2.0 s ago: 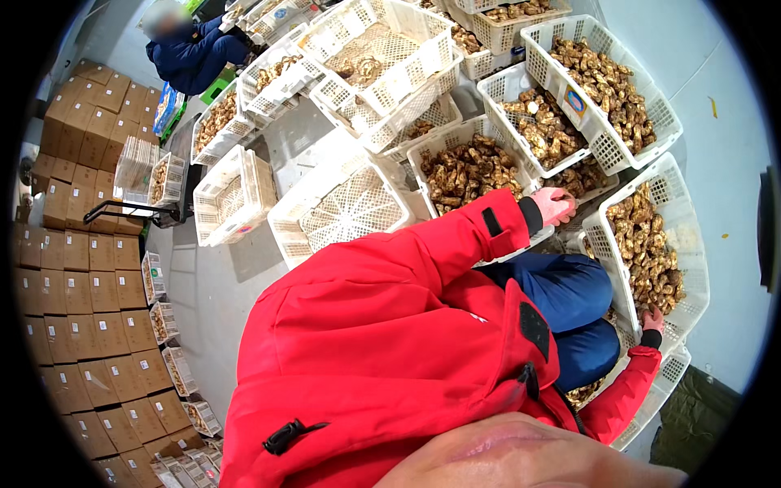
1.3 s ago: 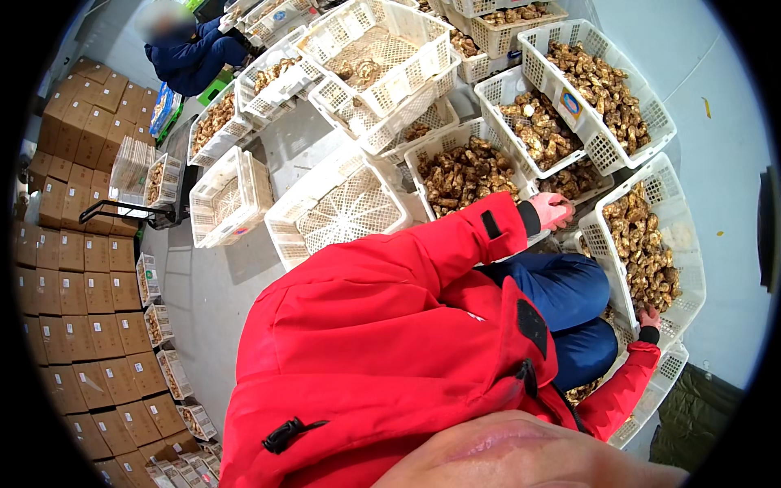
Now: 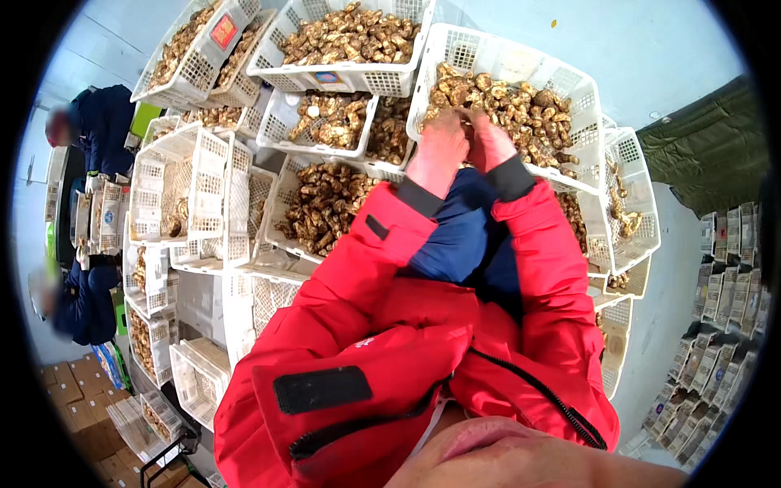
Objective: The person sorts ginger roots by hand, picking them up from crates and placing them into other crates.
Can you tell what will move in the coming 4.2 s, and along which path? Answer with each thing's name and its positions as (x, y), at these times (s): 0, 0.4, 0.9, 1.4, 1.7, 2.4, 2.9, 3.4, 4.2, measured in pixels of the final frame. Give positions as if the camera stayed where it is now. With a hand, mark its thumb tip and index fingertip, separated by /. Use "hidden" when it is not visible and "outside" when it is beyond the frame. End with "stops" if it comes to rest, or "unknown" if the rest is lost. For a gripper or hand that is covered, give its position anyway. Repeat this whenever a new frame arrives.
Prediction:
pink work glove: (442, 146) (496, 165) (523, 158) (524, 167) (528, 165) (528, 132) (524, 138) (484, 133) (379, 195)
left hand: (430, 130)/(446, 112) (514, 173)/(523, 155) (510, 165)/(546, 101) (537, 151)/(563, 129) (441, 159)/(421, 103) (141, 280)/(139, 269) (140, 317)/(141, 311) (278, 217)/(290, 206) (364, 209)/(367, 204)
right hand: (476, 121)/(468, 110) (528, 120)/(521, 109) (568, 128)/(557, 115) (570, 134)/(563, 121) (571, 132)/(565, 121) (563, 109)/(547, 95) (560, 116)/(549, 102) (507, 94)/(501, 84) (391, 130)/(384, 125)

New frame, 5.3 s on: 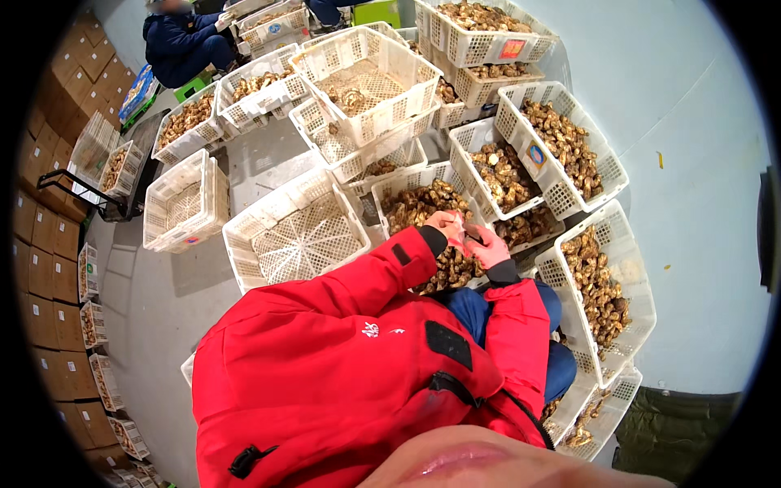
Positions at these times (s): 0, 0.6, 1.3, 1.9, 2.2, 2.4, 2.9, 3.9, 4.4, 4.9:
pink work glove: (461, 235) (462, 242) (459, 248) (460, 253) (456, 256) (458, 253) (461, 241) (462, 218) (464, 210) (491, 223)
left hand: (456, 220)/(454, 219) (452, 218)/(452, 217) (458, 224)/(456, 225) (465, 228)/(463, 228) (465, 227)/(463, 227) (464, 225)/(462, 225) (460, 220)/(461, 218) (450, 209)/(452, 211) (463, 203)/(470, 207) (509, 222)/(516, 225)
right hand: (469, 240)/(467, 225) (471, 233)/(466, 224) (473, 236)/(471, 231) (475, 236)/(472, 231) (472, 237)/(468, 234) (474, 234)/(472, 231) (482, 234)/(476, 232) (466, 227)/(463, 217) (461, 225)/(461, 215) (460, 232)/(461, 221)

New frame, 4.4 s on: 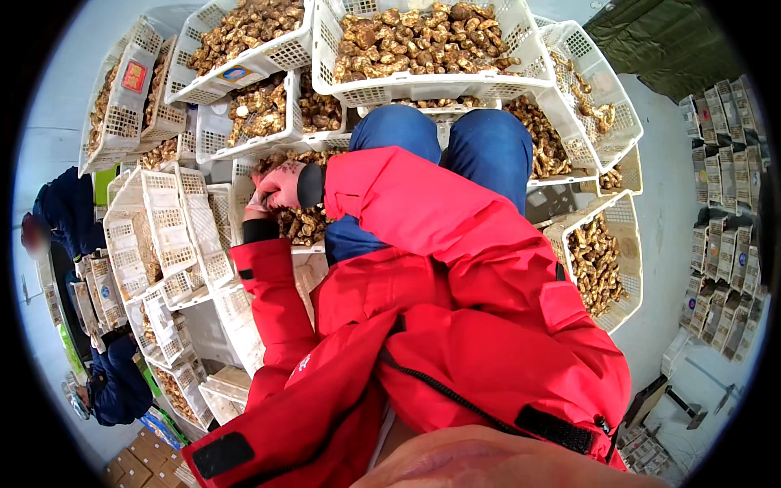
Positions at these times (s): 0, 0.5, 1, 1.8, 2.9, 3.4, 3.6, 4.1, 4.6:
pink work glove: (262, 185) (272, 172) (297, 83) hidden hidden hidden hidden hidden hidden
large ginger root with brown cap: hidden hidden hidden (460, 7) (387, 50) (384, 50) (385, 50) (377, 54) (382, 41)
left hand: (260, 180)/(269, 169) (275, 152)/(287, 137) (290, 53)/(311, 41) (367, 55)/(362, 50) (383, 50)/(390, 49) (378, 46)/(389, 52) (380, 47)/(392, 52) (379, 46)/(388, 53) (392, 56)/(389, 55)
right hand: (270, 204)/(261, 198) (270, 215)/(261, 208) (312, 132)/(300, 128) (464, 12)/(464, 1) (395, 20)/(393, 20) (408, 14)/(400, 16) (399, 16)/(392, 13) (406, 16)/(401, 16) (393, 21)/(391, 17)

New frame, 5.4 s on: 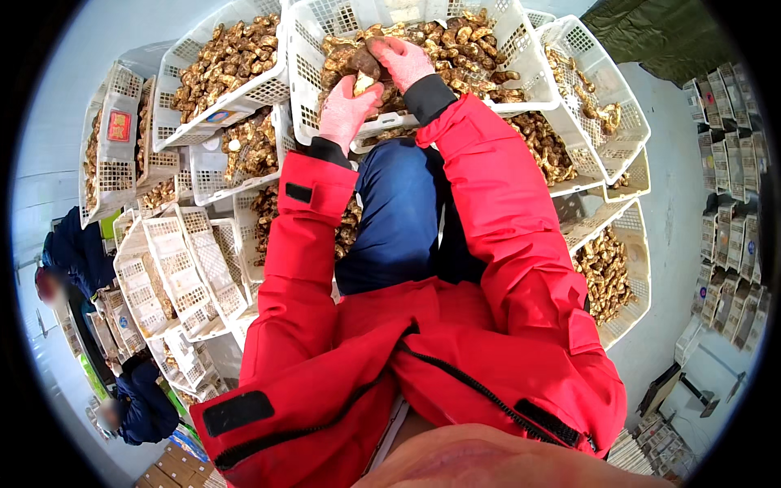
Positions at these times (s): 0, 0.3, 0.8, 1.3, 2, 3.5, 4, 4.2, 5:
large ginger root with brown cap: (364, 71) (350, 83) (343, 81) (351, 70) (351, 72) (410, 36) hidden hidden hidden
left hand: (369, 87)/(367, 80) (343, 80)/(363, 84) (326, 74)/(361, 90) (358, 92)/(363, 76) (363, 95)/(365, 82) (330, 87)/(345, 103) (371, 76)/(382, 95) (355, 88)/(365, 90) (357, 82)/(369, 82)
right hand: (367, 46)/(368, 43) (375, 48)/(374, 47) (371, 50)/(367, 57) (369, 54)/(366, 55) (369, 56)/(367, 58) (433, 8)/(414, 9) outside (420, 49)/(416, 39) (397, 69)/(406, 44)

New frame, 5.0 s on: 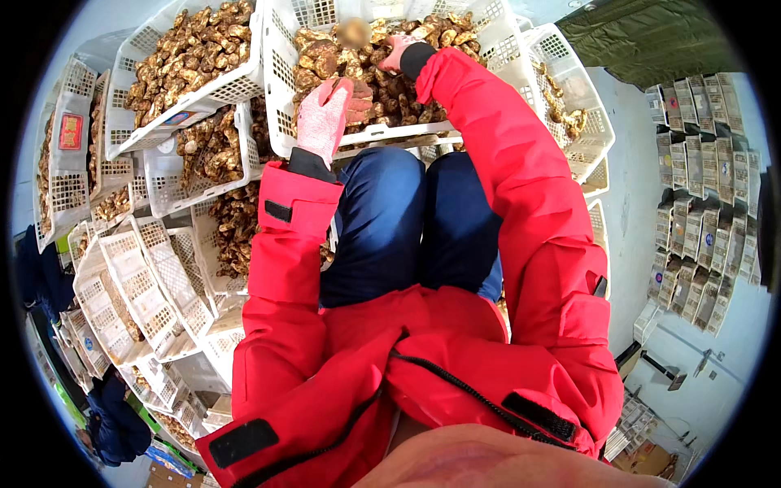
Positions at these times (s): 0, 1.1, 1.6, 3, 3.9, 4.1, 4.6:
dark brown ginger root: hidden hidden hidden (399, 36) (386, 59) (389, 58) hidden
left hand: (347, 83)/(357, 83) (352, 87)/(363, 87) (362, 88)/(372, 90) (342, 79)/(349, 75) (343, 80)/(353, 78) (347, 78)/(356, 74) (360, 84)/(360, 76)
right hand: (378, 66)/(388, 40) (373, 37)/(369, 25) (384, 37)/(380, 22) (405, 59)/(396, 22) (397, 58)/(376, 44) (392, 63)/(380, 48) (383, 44)/(372, 47)

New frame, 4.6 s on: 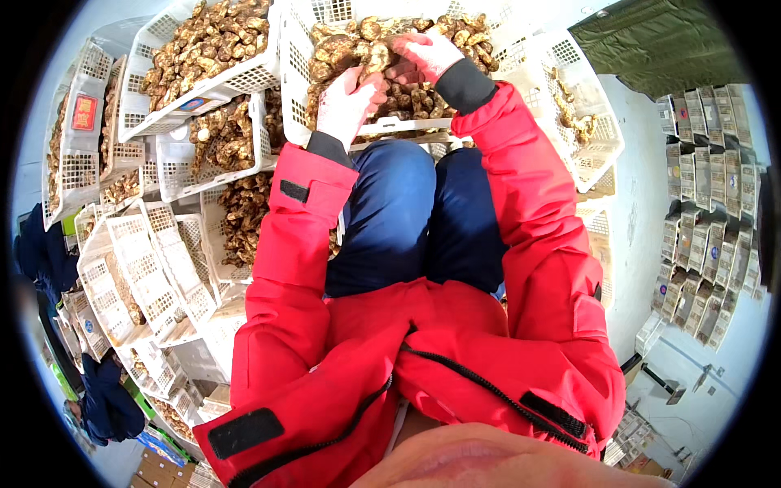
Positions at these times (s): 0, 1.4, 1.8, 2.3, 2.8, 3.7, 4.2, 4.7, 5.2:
pale elongated ginger root: (375, 61) (372, 91) (373, 93) (371, 97) (373, 97) (374, 90) (231, 132) hidden hidden
knobby ginger root: hidden (444, 34) (422, 62) (403, 68) (402, 67) hidden hidden hidden hidden
left hand: (374, 77)/(375, 70) (354, 66)/(361, 62) (347, 69)/(352, 61) (349, 69)/(354, 62) (352, 70)/(356, 62) (370, 73)/(377, 69) (210, 132)/(225, 116) (308, 56)/(316, 45) (303, 73)/(310, 64)
right hand: (398, 40)/(387, 43) (443, 37)/(442, 23) (424, 52)/(425, 44) (401, 69)/(401, 58) (399, 70)/(401, 57) (452, 4)/outside (370, 30)/(371, 9) (405, 21)/(396, 6) (376, 3)/outside

